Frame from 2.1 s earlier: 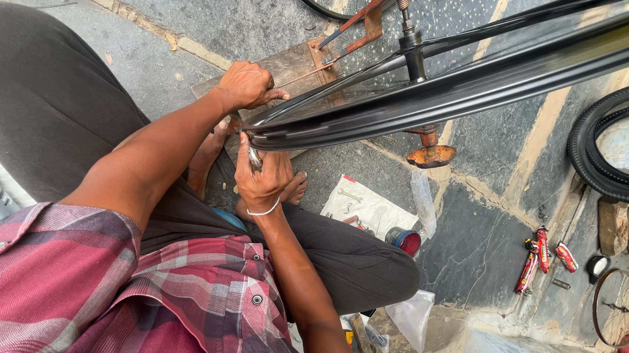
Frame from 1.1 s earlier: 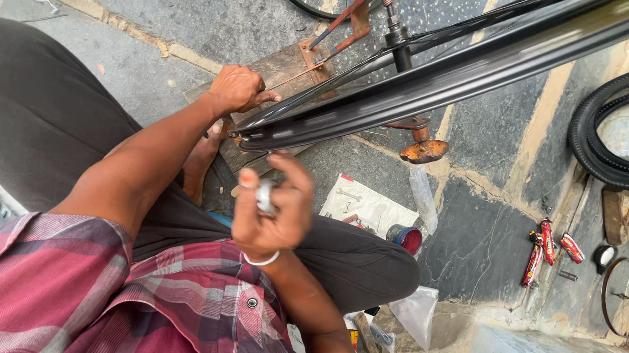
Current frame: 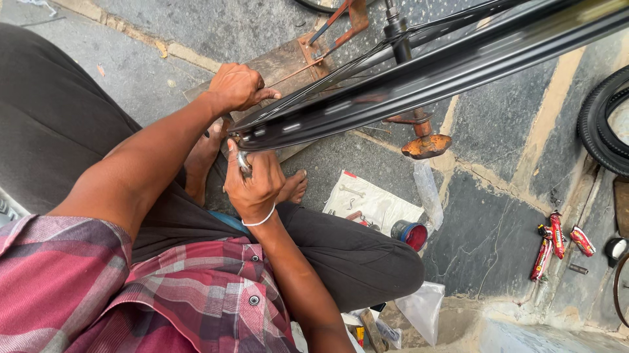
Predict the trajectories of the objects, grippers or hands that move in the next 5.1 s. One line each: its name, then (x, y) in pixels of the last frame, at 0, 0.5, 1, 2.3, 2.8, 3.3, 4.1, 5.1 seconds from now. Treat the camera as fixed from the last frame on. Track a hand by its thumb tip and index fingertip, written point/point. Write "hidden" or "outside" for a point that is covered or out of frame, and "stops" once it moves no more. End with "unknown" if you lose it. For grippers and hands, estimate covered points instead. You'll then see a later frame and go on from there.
black spoked bicycle wheel: (405, 61) (403, 52) (426, 97) (452, 139) (463, 145) (414, 85) (302, 72) (302, 72)
round metal spoke key: (244, 163) (255, 184) (335, 166) (414, 119) (442, 122) (502, 138) hidden hidden
left hand: (281, 96)/(250, 97) (273, 93)/(250, 93) outside/(293, 1) (450, 135)/(424, 125) (476, 118)/(450, 112) outside (196, 106)/(199, 114) (213, 117)/(211, 117)
right hand: (230, 143)/(246, 161) (237, 179)/(253, 188) (320, 179)/(352, 162) (384, 147)/(404, 108) (426, 116)/(458, 120) (488, 152)/(480, 147) (274, 110)/(270, 132) (273, 109)/(269, 134)

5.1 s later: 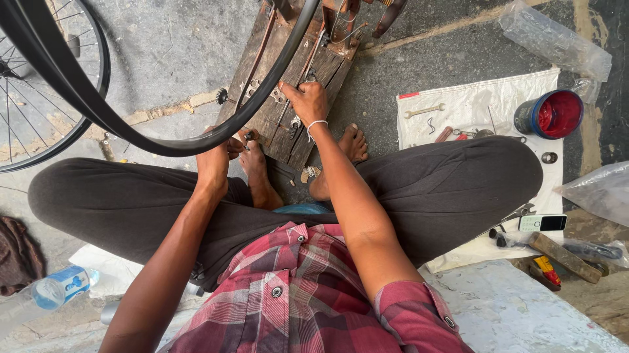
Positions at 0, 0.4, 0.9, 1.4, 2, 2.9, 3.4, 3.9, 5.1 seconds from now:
left hand: (226, 128)/(232, 129) (226, 129)/(232, 129) (227, 129)/(231, 129) (230, 129)/(235, 133) (248, 138)/(236, 125) stops

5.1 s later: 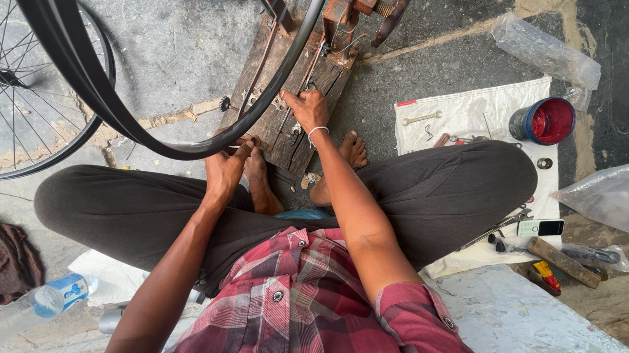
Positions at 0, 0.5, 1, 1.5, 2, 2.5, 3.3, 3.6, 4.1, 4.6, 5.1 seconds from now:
black spoked bicycle wheel: (175, 51) (175, 51) (175, 51) (175, 51) (181, 52) (181, 52) (186, 53) (191, 51) (186, 47) outside outside
round metal spoke key: hidden hidden hidden hidden hidden hidden hidden hidden (302, 104) (171, 109) hidden
left hand: (250, 144)/(242, 132) (253, 143)/(242, 130) (254, 144)/(243, 132) (253, 143)/(242, 130) (246, 136)/(233, 124) (191, 131)/(181, 132) (237, 146)/(206, 125) (239, 137)/(227, 126) (187, 140)/(177, 128) (146, 126)/(159, 132) (86, 90)/(107, 98)
right hand: (282, 92)/(297, 112) (281, 93)/(298, 113) (282, 92)/(298, 112) (282, 93)/(298, 113) (283, 92)/(300, 112) (285, 93)/(302, 114) (285, 93)/(301, 113) (286, 93)/(302, 113) (293, 94)/(308, 116) (176, 123)/(158, 92) (132, 107)/(103, 61)

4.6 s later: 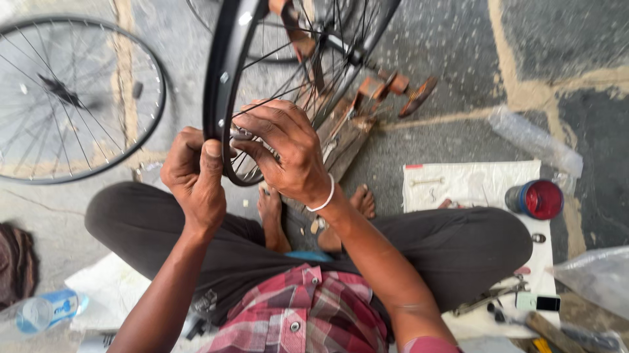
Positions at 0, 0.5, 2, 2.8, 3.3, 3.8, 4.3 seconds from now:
black spoked bicycle wheel: (300, 54) (306, 41) (260, 110) (249, 109) stops
round metal spoke key: (240, 133) hidden (345, 143) (305, 142) stops
left hand: (215, 145)/(218, 151) (190, 112)/(196, 120) (209, 165)/(218, 162) (256, 167)/(259, 172) (261, 165)/(265, 169) stops
right hand: (238, 145)/(236, 120) (217, 129)/(212, 94) (338, 146)/(342, 146) (301, 151)/(303, 143) stops

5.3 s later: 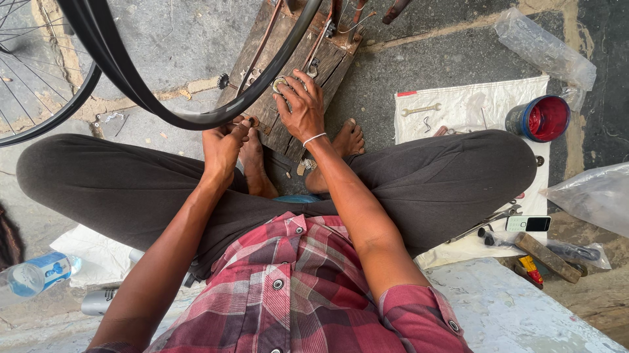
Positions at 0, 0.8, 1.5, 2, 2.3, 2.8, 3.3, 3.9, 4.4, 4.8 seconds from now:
black spoked bicycle wheel: (195, 39) (193, 39) (186, 36) (187, 36) (185, 41) (188, 33) outside hidden hidden (104, 11)
round metal spoke key: hidden (281, 85) (279, 85) (280, 83) (278, 85) (281, 88) (166, 43) outside outside outside
left hand: (246, 122)/(246, 121) (242, 113)/(231, 99) (164, 95)/(156, 93) (127, 40)/(115, 32) (223, 122)/(208, 108) (208, 118)/(199, 108) (180, 94)/(98, 23) (131, 29)/outside outside unknown

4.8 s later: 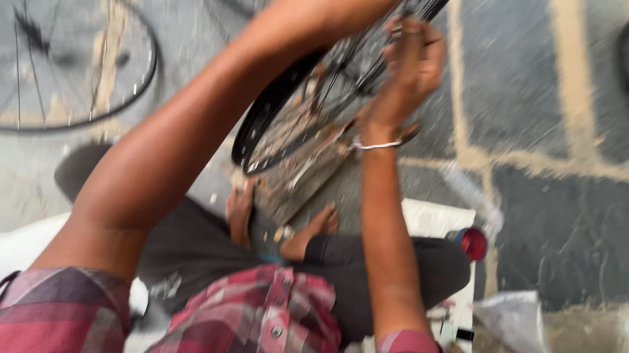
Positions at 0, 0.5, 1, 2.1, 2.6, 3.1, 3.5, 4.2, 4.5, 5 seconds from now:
black spoked bicycle wheel: (332, 37) (287, 74) (306, 87) stops
round metal spoke key: (398, 31) (315, 113) (314, 118) (310, 119) (307, 125) (305, 115) (302, 114) (304, 124) hidden hidden
right hand: (411, 25)/(405, 29) (313, 121)/(318, 116) (309, 126)/(312, 119) (306, 126)/(309, 119) (302, 132)/(306, 125) (303, 121)/(308, 115) (298, 121)/(302, 114) (296, 133)/(300, 127) (297, 147)/(302, 141) (297, 148)/(301, 141)

